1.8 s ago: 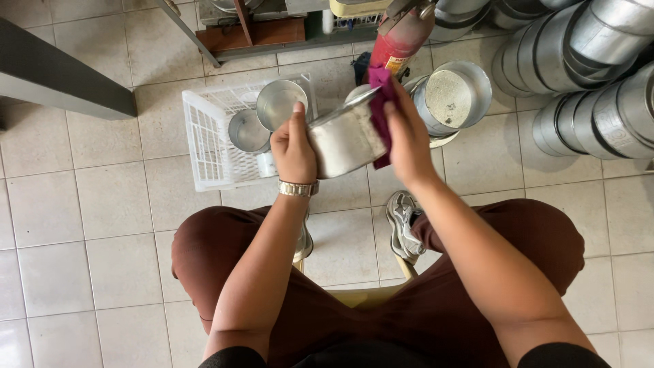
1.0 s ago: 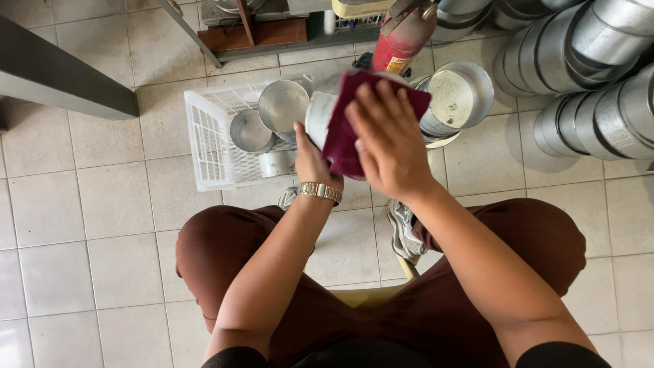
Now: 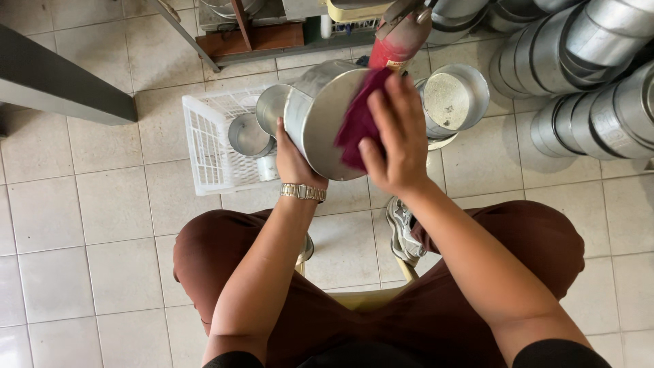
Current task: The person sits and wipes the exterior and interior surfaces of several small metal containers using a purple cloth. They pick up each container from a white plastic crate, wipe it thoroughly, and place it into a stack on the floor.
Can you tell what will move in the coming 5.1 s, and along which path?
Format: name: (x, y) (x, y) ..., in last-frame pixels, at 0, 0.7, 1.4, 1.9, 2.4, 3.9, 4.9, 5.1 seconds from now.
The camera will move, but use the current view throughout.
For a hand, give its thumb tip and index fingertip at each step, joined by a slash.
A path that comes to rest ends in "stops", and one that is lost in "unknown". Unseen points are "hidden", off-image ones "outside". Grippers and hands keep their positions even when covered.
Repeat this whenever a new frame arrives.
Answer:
purple cloth: (362, 118) (404, 155) (360, 155) (426, 135) (393, 135) (421, 73) (369, 150) (379, 113)
round metal pan: (335, 120) (353, 127) (347, 134) (362, 127) (347, 114) (305, 98) (340, 116) (348, 128)
left hand: (288, 110)/(305, 126) (297, 121)/(302, 115) (334, 121)/(335, 156) (299, 110)/(332, 114) (357, 133)/(321, 111) (290, 122)/(305, 115) (306, 122)/(330, 118) (315, 123)/(338, 124)
right hand: (365, 151)/(372, 103) (404, 108)/(376, 97) (351, 154)/(353, 127) (400, 93)/(392, 93) (416, 114)/(401, 138) (444, 85)/(427, 72) (372, 169)/(367, 168) (371, 158)/(368, 129)

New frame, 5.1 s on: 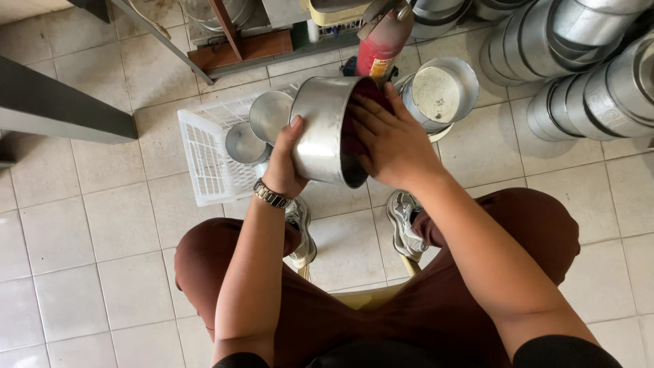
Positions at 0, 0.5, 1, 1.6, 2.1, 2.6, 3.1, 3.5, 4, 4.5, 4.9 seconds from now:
purple cloth: (360, 114) (402, 119) (369, 117) (361, 140) (363, 107) (386, 100) (381, 108) (375, 122) (368, 117) (359, 141) (372, 117)
round metal pan: (332, 131) (358, 128) (339, 139) (328, 124) (330, 123) (303, 105) (331, 120) (348, 138) (347, 134) (343, 133) (355, 140)
left hand: (298, 129)/(324, 127) (356, 147)/(324, 91) (311, 131)/(331, 136) (302, 115)/(321, 123) (305, 117)/(323, 123) (263, 105)/(287, 105) (304, 130)/(315, 124) (320, 136)/(338, 136) (310, 127)/(339, 129) (302, 123)/(336, 130) (325, 133)/(348, 141)
right hand: (356, 159)/(351, 130) (405, 96)/(380, 92) (349, 163)/(346, 137) (362, 163)/(366, 170) (368, 138)/(362, 115) (399, 108)/(393, 112) (380, 105)/(381, 95) (365, 174)/(356, 168) (356, 157)/(338, 144) (360, 169)/(341, 163) (371, 160)/(357, 144)

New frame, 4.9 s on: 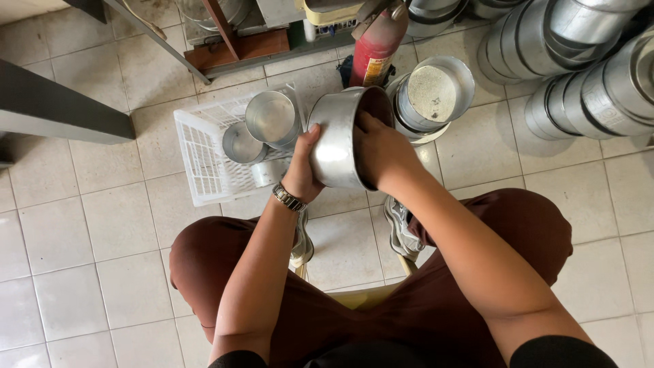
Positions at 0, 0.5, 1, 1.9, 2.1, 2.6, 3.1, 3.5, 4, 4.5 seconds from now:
purple cloth: (364, 114) (378, 136) (365, 100) (377, 124) (402, 94) (390, 95) (453, 77) (469, 71) (475, 68) (478, 67)
round metal pan: (347, 138) (344, 127) (327, 130) (326, 110) (342, 115) (333, 116) (362, 108) (366, 103) stops
left hand: (316, 132)/(341, 139) (322, 129)/(329, 120) (307, 119)/(317, 124) (342, 135)/(292, 92) (361, 154)/(303, 93) (349, 144)/(284, 85) (376, 143)/(351, 78) (377, 139)/(367, 84) stops
right hand: (364, 157)/(349, 142) (343, 132)/(343, 119) (356, 144)/(345, 131) (366, 105)/(359, 116) (389, 88)/(379, 90) (370, 87)/(364, 91) (454, 44)/(459, 57) (487, 38)/(518, 61) (482, 33)/(506, 65) (483, 33)/(504, 66)

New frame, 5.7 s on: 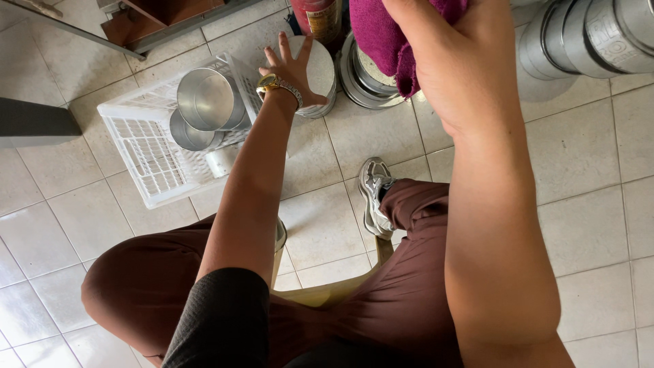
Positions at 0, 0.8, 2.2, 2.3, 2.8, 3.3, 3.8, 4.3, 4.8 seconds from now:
purple cloth: (388, 39) (388, 41) (374, 18) (355, 39) (317, 81) (320, 72) (268, 62) (229, 99) (271, 83)
round metal pan: (191, 131) (191, 131) (191, 131) (191, 131) (191, 131) (180, 132) (132, 129) (220, 118) (244, 105)
left hand: (329, 112)/(311, 41) (330, 112)/(311, 41) (192, 147)/(182, 133) (195, 160)/(189, 144) (227, 135)/(226, 136) (211, 142)/(194, 146) (149, 125)/(105, 79) (265, 143)/(255, 115) (286, 134)/(276, 110)
right hand: outside/(411, 8) outside (380, 40)/(387, 13) (366, 60)/(368, 32) (330, 104)/(323, 67) (328, 92)/(331, 60) (281, 75)/(282, 61) (263, 134)/(238, 114) (278, 127)/(280, 95)

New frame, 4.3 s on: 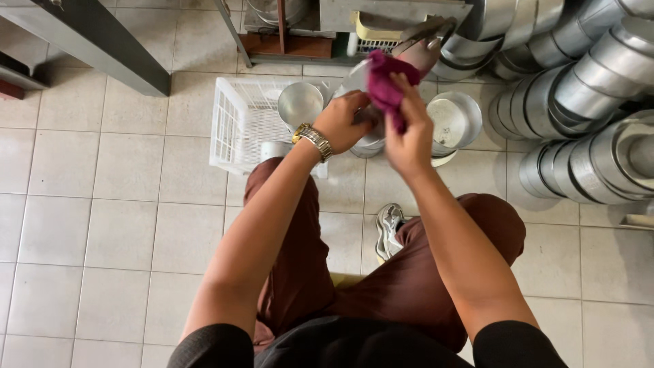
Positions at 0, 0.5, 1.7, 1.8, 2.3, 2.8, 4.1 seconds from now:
purple cloth: (388, 84) (411, 86) (444, 104) (435, 100) (417, 94) (433, 109) (371, 123)
round metal pan: (358, 100) (377, 98) (398, 129) (390, 130) (370, 124) (383, 142) (355, 125)
left hand: (374, 127)/(374, 109) (392, 125)/(389, 111) (371, 142)/(369, 133) (362, 145)/(364, 133) (341, 132)/(335, 138) (341, 121)/(353, 121) (311, 103)/(324, 122)
right hand: (392, 112)/(390, 93) (403, 111)/(410, 96) (441, 96)/(446, 111) (435, 99)/(433, 102) (413, 108)/(412, 107) (416, 115)/(410, 116) (366, 148)/(361, 130)

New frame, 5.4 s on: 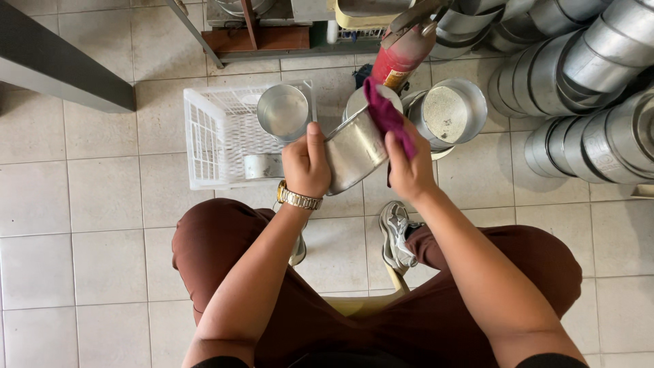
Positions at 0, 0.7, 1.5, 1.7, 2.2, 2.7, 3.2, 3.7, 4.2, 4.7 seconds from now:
purple cloth: (388, 121) (418, 150) (367, 132) (345, 153) (369, 133) (399, 121) (397, 123) (392, 117) (429, 124) (372, 122)
round metal pan: (354, 151) (368, 146) (341, 147) (345, 130) (343, 148) (350, 137) (347, 146) (349, 142) (372, 138) (351, 145)
left hand: (315, 134)/(323, 166) (301, 127)/(316, 150) (311, 122)/(314, 157) (309, 122)/(313, 158) (308, 125)/(312, 161) (300, 123)/(304, 162) (309, 128)/(306, 163) (309, 122)/(308, 158) (305, 118)/(331, 121) (317, 121)/(324, 150)
right hand: (389, 152)/(377, 132) (413, 127)/(395, 128) (368, 165)/(357, 140) (349, 193)/(335, 163) (372, 160)/(358, 132) (395, 131)/(378, 122) (389, 134)/(387, 129) (389, 134)/(384, 123) (419, 123)/(405, 125) (374, 153)/(370, 131)

